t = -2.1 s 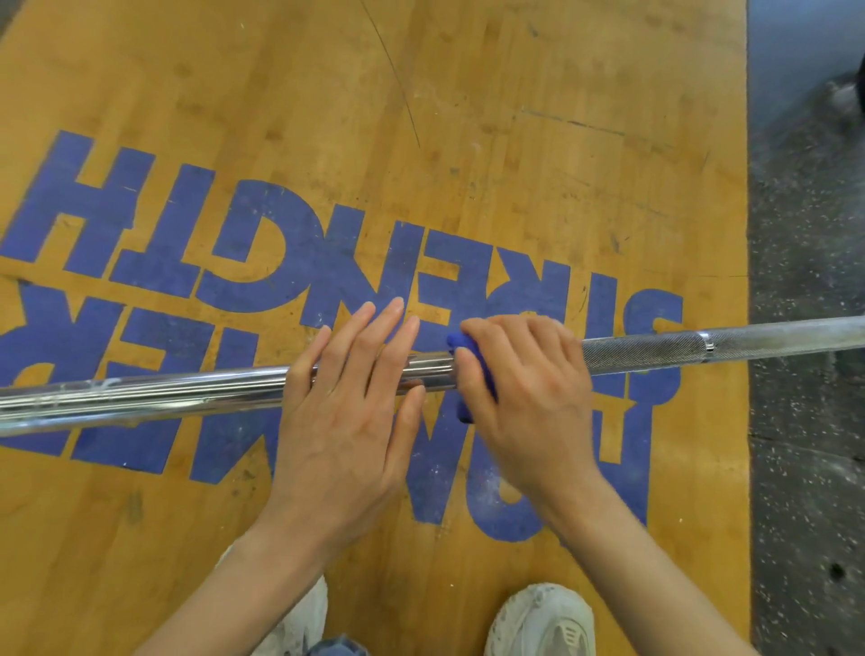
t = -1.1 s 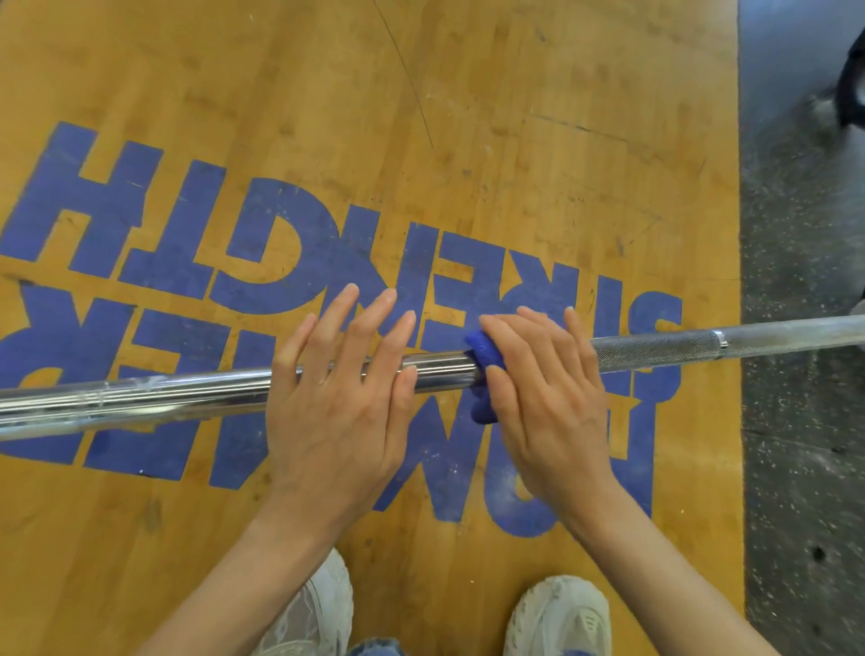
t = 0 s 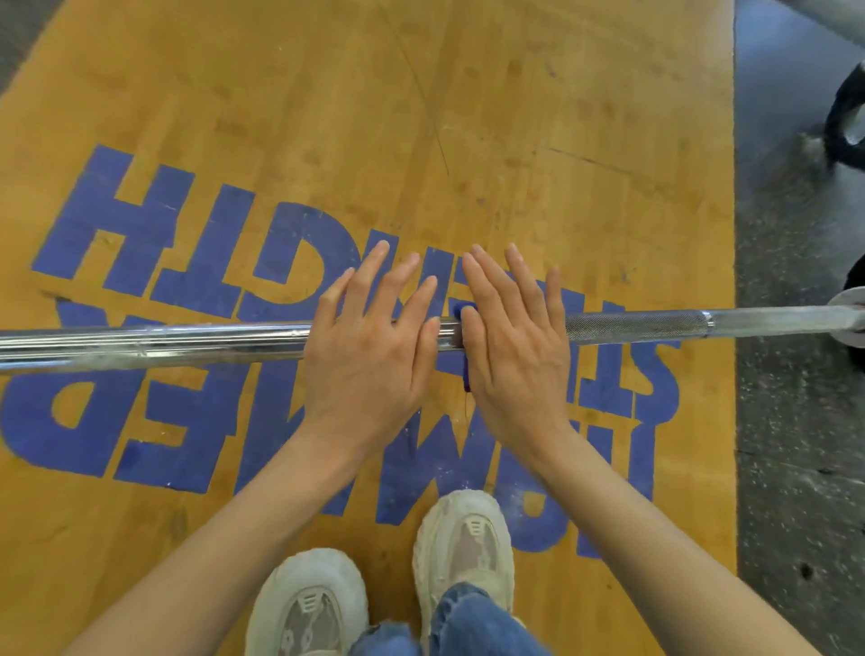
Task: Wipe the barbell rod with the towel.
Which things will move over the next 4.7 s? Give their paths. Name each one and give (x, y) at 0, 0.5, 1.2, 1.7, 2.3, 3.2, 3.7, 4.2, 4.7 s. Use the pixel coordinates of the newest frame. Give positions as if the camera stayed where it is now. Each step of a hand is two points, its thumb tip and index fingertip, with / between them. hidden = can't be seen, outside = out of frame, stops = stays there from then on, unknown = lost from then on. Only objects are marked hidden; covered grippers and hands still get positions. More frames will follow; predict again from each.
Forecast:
chrome barbell: (277, 341) (269, 285) (280, 246) (264, 249) (271, 234) (260, 158) (274, 126) (276, 113) (265, 112)
blue folded towel: (500, 335) (489, 284) (516, 236) (507, 246) (509, 235) (459, 158) (486, 130) (495, 122) (475, 134)
left hand: (426, 304)/(418, 271) (417, 248)/(410, 233) (408, 207)/(407, 209) (416, 236)/(407, 188) (408, 233)/(403, 180) (399, 141)/(395, 138) (398, 99)/(392, 122) (392, 83)/(389, 107) (361, 108)/(354, 62)
right hand: (483, 297)/(476, 256) (455, 313)/(453, 255) (494, 225)/(484, 204) (482, 237)/(478, 207) (478, 243)/(491, 195) (436, 144)/(445, 97) (451, 134)/(470, 86) (470, 119)/(480, 77) (464, 95)/(454, 107)

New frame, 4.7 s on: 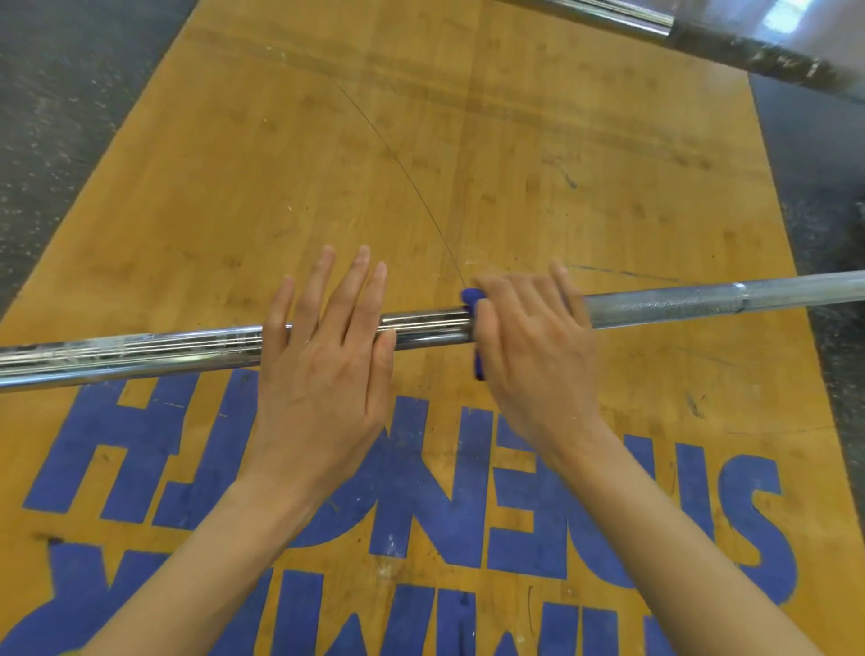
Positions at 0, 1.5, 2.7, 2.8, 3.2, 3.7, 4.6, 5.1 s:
chrome barbell: (270, 345) (215, 455) (235, 636) (228, 640) outside outside outside (233, 615)
blue folded towel: (514, 322) (477, 408) (501, 560) (500, 568) (506, 612) outside (491, 649) (519, 549)
left hand: (380, 322)/(368, 263) (396, 440)/(392, 367) (419, 600)/(394, 498) (420, 608)/(395, 506) outside/(401, 552) outside/(379, 586) (383, 645)/(387, 537) (369, 528)/(378, 445)
right hand: (499, 291)/(484, 285) (454, 429)/(445, 400) (477, 541)/(462, 514) (475, 554)/(461, 530) (478, 597)/(476, 587) outside outside/(451, 592) (475, 565)/(482, 485)

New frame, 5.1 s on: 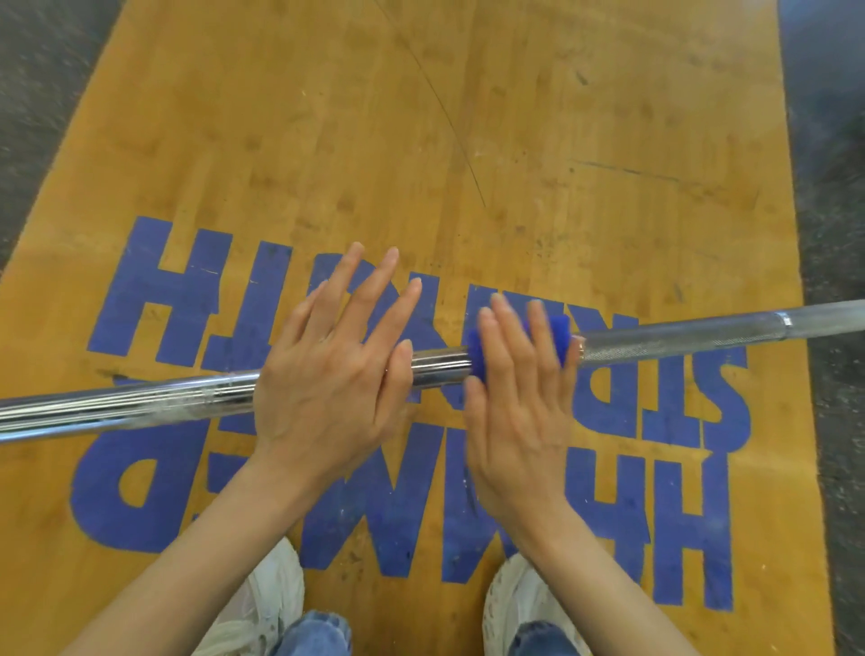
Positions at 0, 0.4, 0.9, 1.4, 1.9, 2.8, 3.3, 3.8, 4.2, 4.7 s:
chrome barbell: (291, 387) (272, 341) (260, 319) (255, 283) (251, 216) (226, 177) (239, 168) (233, 155) (243, 138) (236, 110)
blue folded towel: (520, 349) (440, 309) (470, 298) (437, 254) (488, 199) (446, 169) (427, 149) (453, 148) (460, 134) (424, 107)
left hand: (398, 325)/(402, 274) (341, 342)/(333, 265) (345, 317)/(342, 251) (343, 280)/(340, 216) (340, 202)/(335, 160) (337, 154)/(328, 124) (333, 152)/(334, 118) (342, 140)/(331, 101) (345, 119)/(328, 83) (346, 73)/(330, 64)
right hand: (484, 361)/(491, 303) (417, 328)/(410, 271) (422, 332)/(437, 260) (404, 254)/(404, 202) (456, 202)/(466, 155) (427, 154)/(420, 126) (401, 156)/(400, 105) (426, 151)/(436, 97) (434, 141)/(441, 89) (398, 122)/(402, 62)

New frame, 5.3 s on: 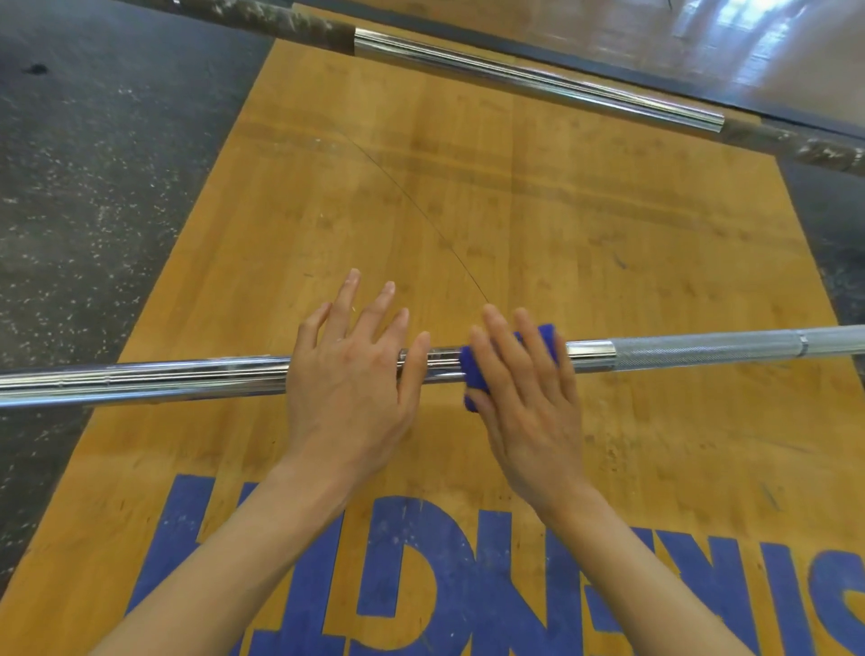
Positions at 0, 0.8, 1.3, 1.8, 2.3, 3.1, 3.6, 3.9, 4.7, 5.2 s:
chrome barbell: (316, 373) (312, 356) (295, 349) (288, 351) (291, 358) (284, 409) (282, 463) (283, 491) (283, 548) (274, 624)
blue folded towel: (510, 364) (475, 343) (491, 345) (422, 345) (435, 357) (430, 411) (445, 449) (443, 478) (441, 537) (479, 595)
left hand: (417, 331)/(395, 314) (407, 310)/(399, 287) (338, 321)/(329, 264) (338, 322)/(337, 278) (339, 333)/(343, 292) (338, 391)/(355, 358) (341, 444)/(356, 391) (346, 479)/(358, 415) (342, 535)/(357, 472) (339, 610)/(343, 508)
right hand: (480, 371)/(486, 320) (454, 338)/(447, 302) (468, 336)/(466, 297) (400, 337)/(397, 301) (402, 330)/(399, 339) (398, 375)/(397, 397) (414, 424)/(412, 436) (417, 440)/(416, 464) (425, 496)/(429, 511) (467, 594)/(454, 589)

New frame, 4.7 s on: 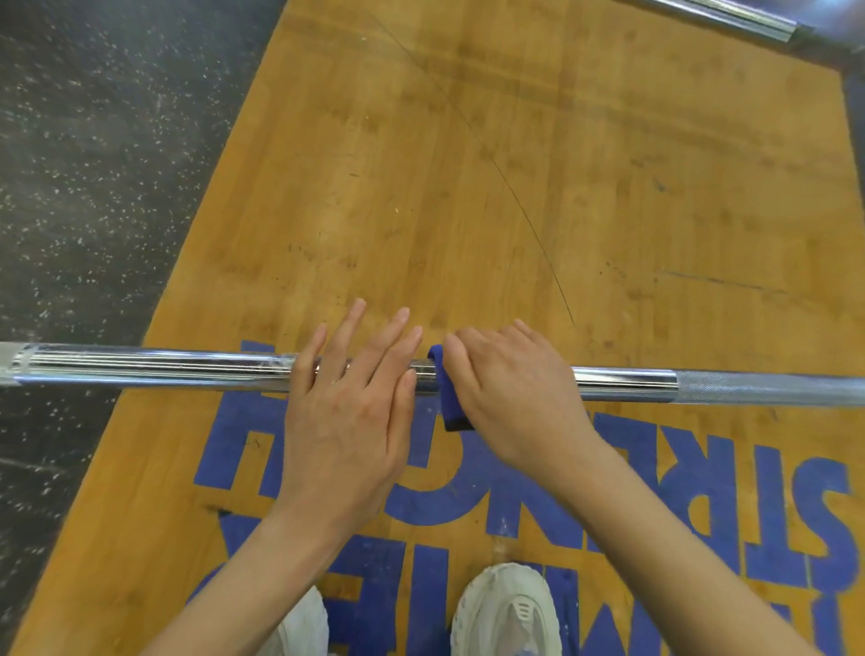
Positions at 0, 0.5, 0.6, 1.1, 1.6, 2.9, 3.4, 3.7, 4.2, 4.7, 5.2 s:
chrome barbell: (351, 375) (349, 421) (351, 426) (347, 470) (345, 517) (340, 414) (343, 370) (353, 342) (360, 308) (364, 279) (367, 235)
blue folded towel: (480, 384) (510, 428) (468, 429) (485, 479) (492, 514) (476, 414) (427, 375) (414, 347) (455, 314) (444, 283) (424, 237)
left hand: (402, 366)/(411, 326) (402, 413)/(402, 347) (398, 399)/(396, 337) (397, 446)/(397, 385) (390, 503)/(395, 424) (320, 415)/(338, 337) (328, 369)/(346, 297) (334, 335)/(357, 271) (336, 293)/(356, 234) (344, 261)/(363, 216) (348, 210)/(364, 156)
right hand: (469, 349)/(470, 365) (496, 437)/(493, 412) (456, 434)/(459, 417) (468, 429)/(478, 462) (448, 442)/(479, 478) (444, 422)/(454, 364) (395, 361)/(400, 315) (377, 326)/(389, 276) (419, 305)/(428, 261) (413, 285)/(413, 236) (393, 219)/(411, 166)

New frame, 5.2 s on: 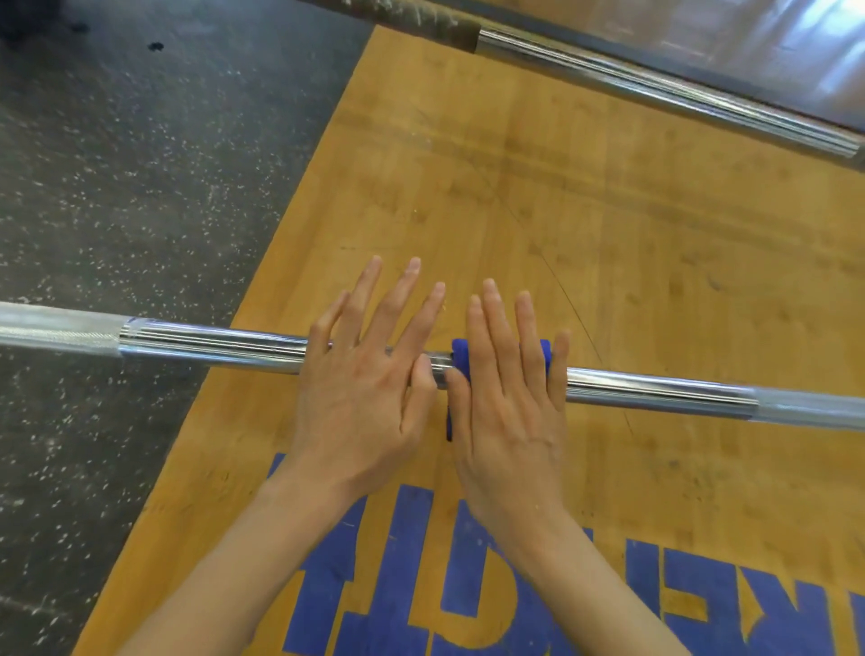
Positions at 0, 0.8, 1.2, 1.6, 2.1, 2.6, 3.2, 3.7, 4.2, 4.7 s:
chrome barbell: (435, 371) (443, 300) (439, 286) (441, 280) (442, 266) (440, 263) (444, 296) (441, 345) (438, 393) (442, 443)
blue folded towel: (500, 379) (525, 311) (504, 292) (532, 293) (485, 273) (476, 274) (476, 307) (480, 350) (471, 404) (468, 436)
left hand: (418, 348)/(434, 284) (405, 298)/(412, 229) (407, 281)/(412, 216) (408, 270)/(413, 210) (407, 249)/(414, 203) (409, 246)/(414, 197) (405, 287)/(409, 230) (400, 343)/(403, 270) (390, 399)/(396, 317) (383, 462)/(388, 369)
right hand: (467, 358)/(486, 299) (496, 303)/(497, 256) (475, 310)/(487, 253) (506, 295)/(520, 247) (470, 277)/(474, 226) (452, 244)/(456, 208) (450, 285)/(453, 242) (447, 373)/(450, 318) (452, 373)/(445, 362) (442, 422)/(443, 405)

